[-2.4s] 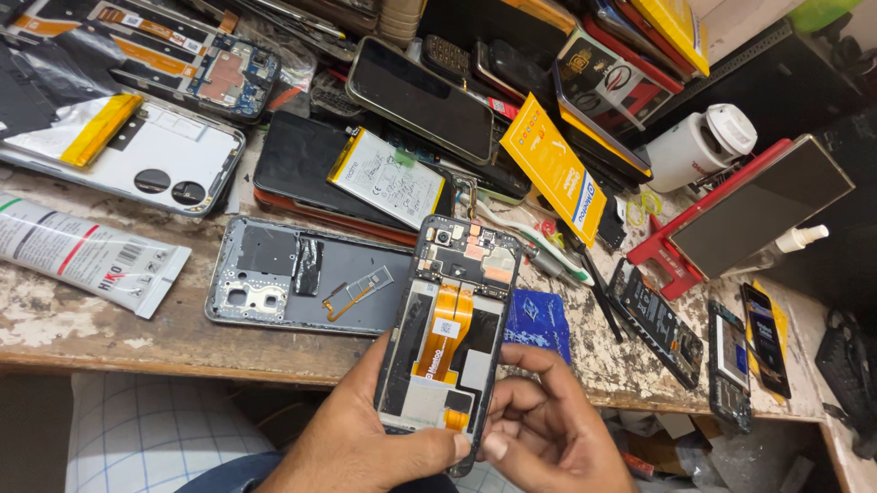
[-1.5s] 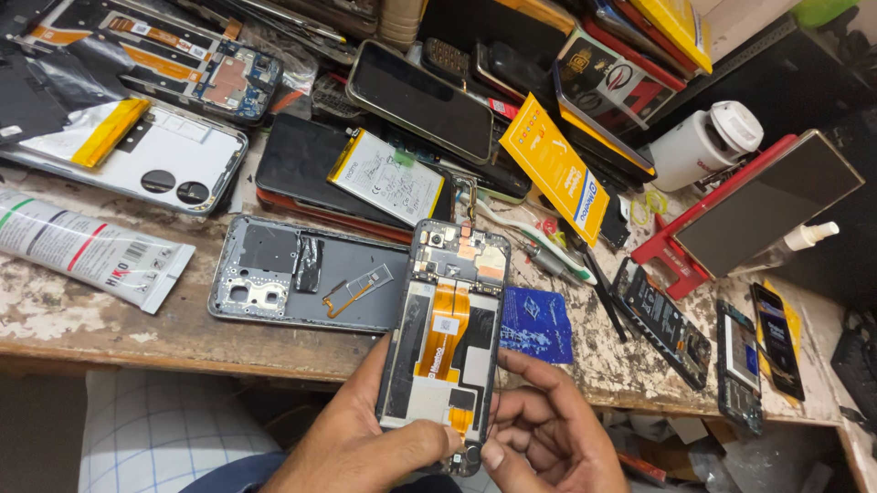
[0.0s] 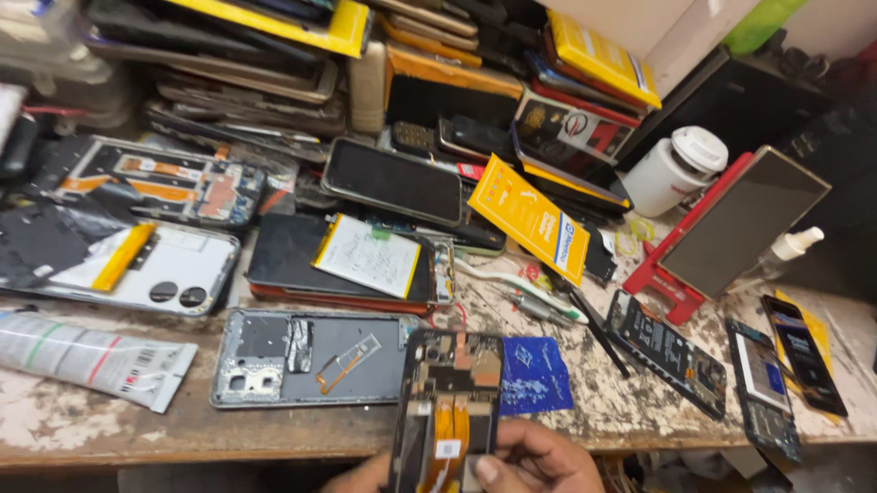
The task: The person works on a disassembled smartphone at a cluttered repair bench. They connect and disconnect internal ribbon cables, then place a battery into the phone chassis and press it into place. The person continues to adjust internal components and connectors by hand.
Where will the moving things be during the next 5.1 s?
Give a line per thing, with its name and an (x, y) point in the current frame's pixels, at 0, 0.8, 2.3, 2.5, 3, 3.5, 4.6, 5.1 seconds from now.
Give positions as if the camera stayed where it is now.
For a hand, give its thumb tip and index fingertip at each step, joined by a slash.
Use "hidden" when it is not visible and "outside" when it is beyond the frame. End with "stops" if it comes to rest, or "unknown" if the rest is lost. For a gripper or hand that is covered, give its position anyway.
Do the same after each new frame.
opened smartphone chassis with exposed circuit board: (447, 441) (406, 451) (355, 430) (258, 415) (195, 430) (233, 426) (303, 434) (310, 450)
white Realme battery with yellow edges and green tab: (367, 255) (367, 255) (367, 255) (367, 255) (367, 255) (366, 248) (379, 306) (349, 305)
left hand: (425, 468)/(430, 424) (388, 419)/(404, 373) (322, 398)/(325, 352) (228, 385)/(225, 340) (150, 403)/(154, 352) (167, 372)/(183, 337) (262, 389)/(274, 350) (279, 401)/(292, 368)
right hand: (488, 464)/(478, 440) (437, 404)/(442, 378) (463, 471)/(459, 447) (537, 407)/(536, 391) (385, 291)/(402, 252) (371, 277)/(391, 216) (347, 395)/(368, 292) (306, 406)/(328, 291)

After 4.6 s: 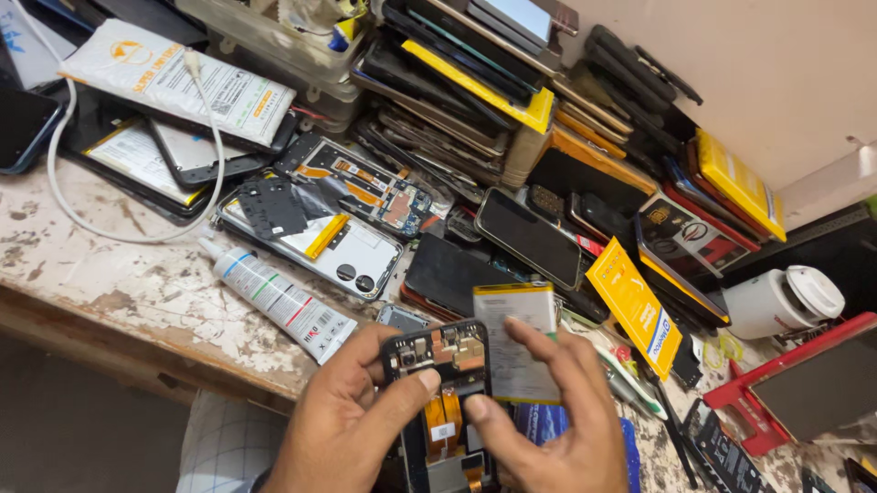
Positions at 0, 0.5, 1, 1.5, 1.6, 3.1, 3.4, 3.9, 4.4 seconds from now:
opened smartphone chassis with exposed circuit board: (444, 427) (450, 442) (442, 414) (457, 422) (460, 431) (452, 457) (450, 460) (447, 460) (430, 391)
white Realme battery with yellow edges and green tab: (517, 342) (498, 334) (508, 367) (518, 366) (510, 360) (446, 344) (442, 343) (428, 343) (495, 448)
left hand: (427, 379)/(436, 351) (434, 393)/(444, 370) (419, 366)/(431, 336) (434, 379)/(443, 354) (438, 385)/(445, 365) (431, 406)/(443, 382) (431, 410)/(446, 385) (430, 411)/(447, 368) (408, 368)/(413, 340)
right hand: (480, 408)/(519, 330) (455, 405)/(495, 318) (456, 451)/(495, 355) (462, 447)/(504, 365) (458, 443)/(496, 360) (437, 437)/(435, 386) (436, 446)/(431, 388) (442, 451)/(438, 378) (525, 457)/(562, 408)

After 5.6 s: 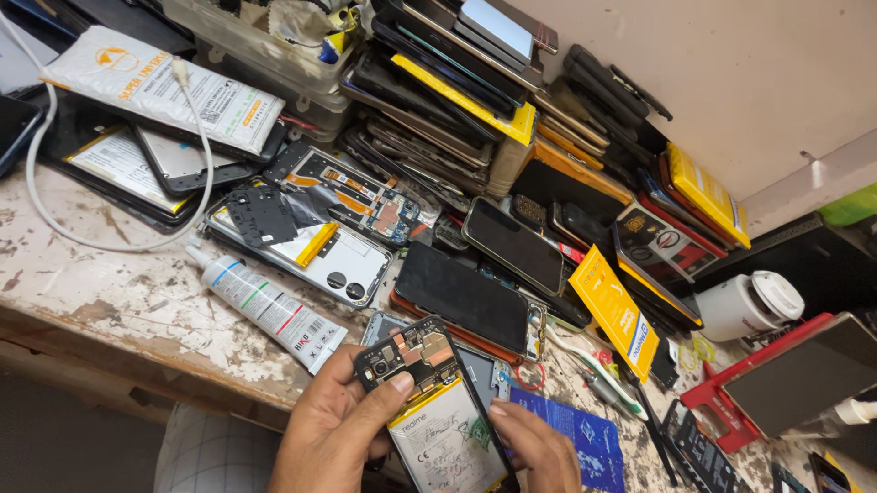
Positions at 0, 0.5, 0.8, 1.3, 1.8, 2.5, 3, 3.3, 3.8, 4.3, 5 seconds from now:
opened smartphone chassis with exposed circuit board: (436, 422) (437, 421) (428, 423) (427, 427) (436, 447) (446, 452) (445, 455) (445, 451) (444, 452) (454, 470) (437, 475)
white Realme battery with yellow edges and green tab: (447, 444) (446, 439) (437, 444) (437, 449) (442, 470) (452, 480) (457, 480) (456, 474) (454, 478) outside outside
left hand: (401, 380)/(403, 356) (404, 375)/(403, 353) (407, 379)/(403, 361) (409, 383)/(402, 369) (427, 406)/(418, 389) (436, 442)/(425, 377) (432, 447)/(423, 374) (430, 444)/(422, 366) (434, 455)/(428, 374) (446, 475)/(437, 398) (441, 433)/(429, 408)
right hand: (474, 460)/(498, 411) (427, 475)/(473, 410) (439, 466)/(459, 420) (444, 467)/(458, 422) (458, 432)/(488, 382) (469, 420)/(474, 395) (527, 445)/(499, 408) outside/(493, 428) (496, 492)/(493, 429) (486, 441)/(486, 407) (471, 455)/(471, 416)

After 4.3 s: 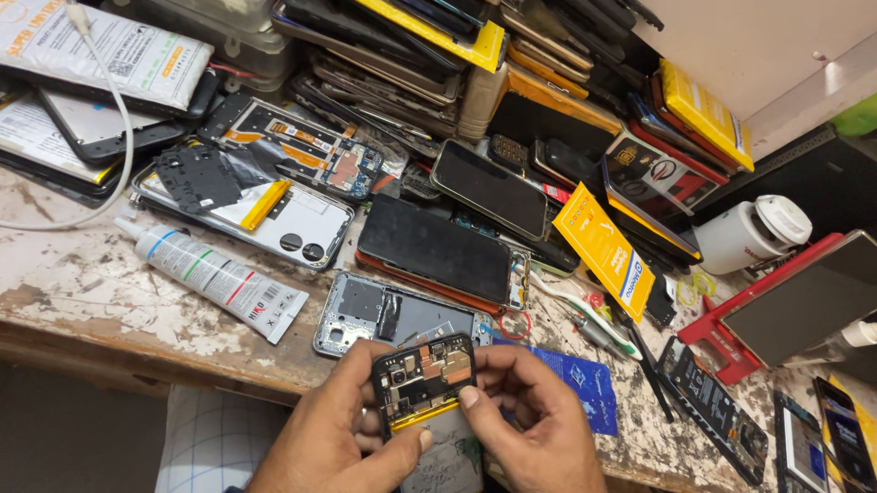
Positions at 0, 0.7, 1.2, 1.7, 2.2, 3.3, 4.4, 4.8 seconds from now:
opened smartphone chassis with exposed circuit board: (432, 427) (413, 433) (412, 435) (408, 428) (404, 423) (426, 438) (415, 439) (421, 402)
white Realme battery with yellow edges and green tab: (441, 460) (421, 462) (422, 465) (415, 455) (410, 448) (429, 470) (416, 471) (425, 428)
left hand: (421, 433)/(411, 356) (412, 392)/(399, 367) (411, 401)/(405, 373) (407, 398)/(402, 377) (399, 381)/(400, 351) (409, 456)/(446, 375) (402, 456)/(442, 372) (410, 413)/(427, 332)
right hand: (465, 395)/(465, 361) (450, 410)/(450, 371) (447, 413)/(456, 388) (450, 389)/(455, 389) (449, 415)/(440, 375) (445, 411)/(474, 328) (420, 422)/(470, 329) (467, 425)/(487, 357)

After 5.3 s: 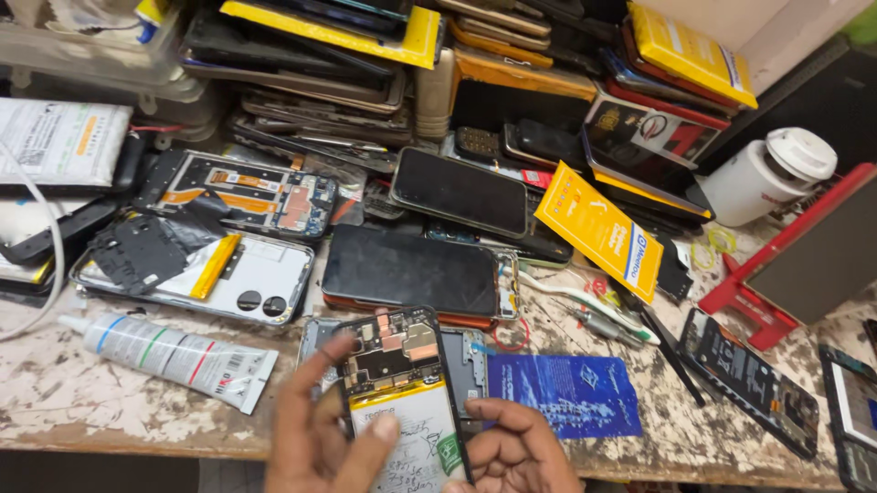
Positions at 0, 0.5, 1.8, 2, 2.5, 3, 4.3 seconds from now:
opened smartphone chassis with exposed circuit board: (406, 416) (383, 412) (362, 438) (363, 435) (362, 436) (359, 440) (371, 433)
white Realme battery with yellow edges and green tab: (414, 444) (384, 437) (362, 448) (365, 447) (362, 453) (360, 452) (373, 456)
left hand: (400, 429)/(352, 339) (404, 443)/(379, 341) (368, 453)/(339, 330) (372, 453)/(343, 329) (375, 459)/(347, 333) (371, 453)/(347, 338) (375, 467)/(351, 344)
right hand: (454, 477)/(479, 400) (459, 459)/(465, 394) outside/(434, 460) outside/(447, 454) outside/(437, 459) outside/(434, 475) outside/(452, 480)

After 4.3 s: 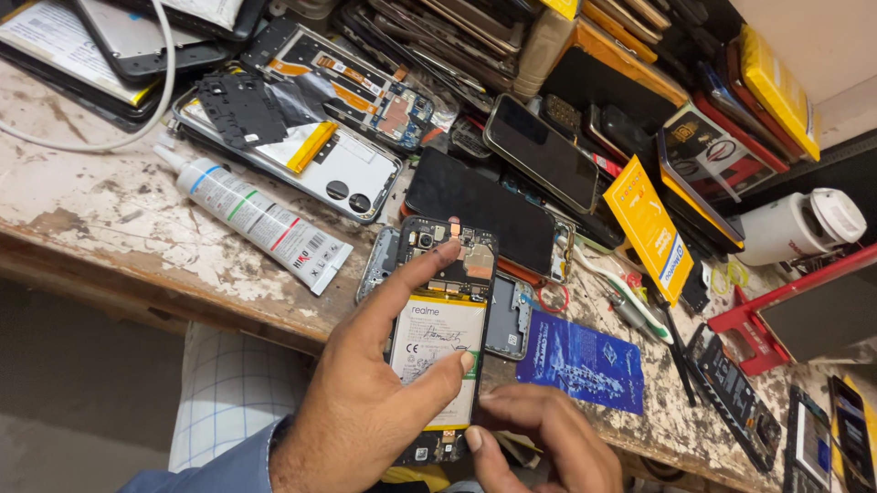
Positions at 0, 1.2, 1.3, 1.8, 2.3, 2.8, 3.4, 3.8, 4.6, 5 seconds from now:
opened smartphone chassis with exposed circuit board: (438, 340) (434, 353) (432, 354) (445, 371) (451, 380) (446, 385) (437, 377) (439, 380) (439, 373) (434, 368)
white Realme battery with yellow edges and green tab: (437, 360) (432, 370) (432, 373) (438, 401) (442, 410) (438, 411) (431, 403) (432, 402) (434, 393) (431, 384)
left hand: (460, 363)/(457, 250) (462, 367)/(444, 259) (460, 368)/(441, 261) (461, 407)/(463, 303) (459, 418)/(475, 313) (453, 415)/(463, 309) (449, 406)/(457, 297) (452, 404)/(457, 295) (454, 393)/(461, 284) (451, 388)/(464, 281)
right hand: (478, 429)/(492, 403) (480, 428)/(487, 381) (475, 432)/(486, 383) (520, 380)/(541, 364) (522, 363)/(554, 349) (502, 373)/(538, 348) (488, 391)/(520, 362) (485, 397)/(517, 358) (480, 413)/(506, 371) (475, 424)/(497, 382)

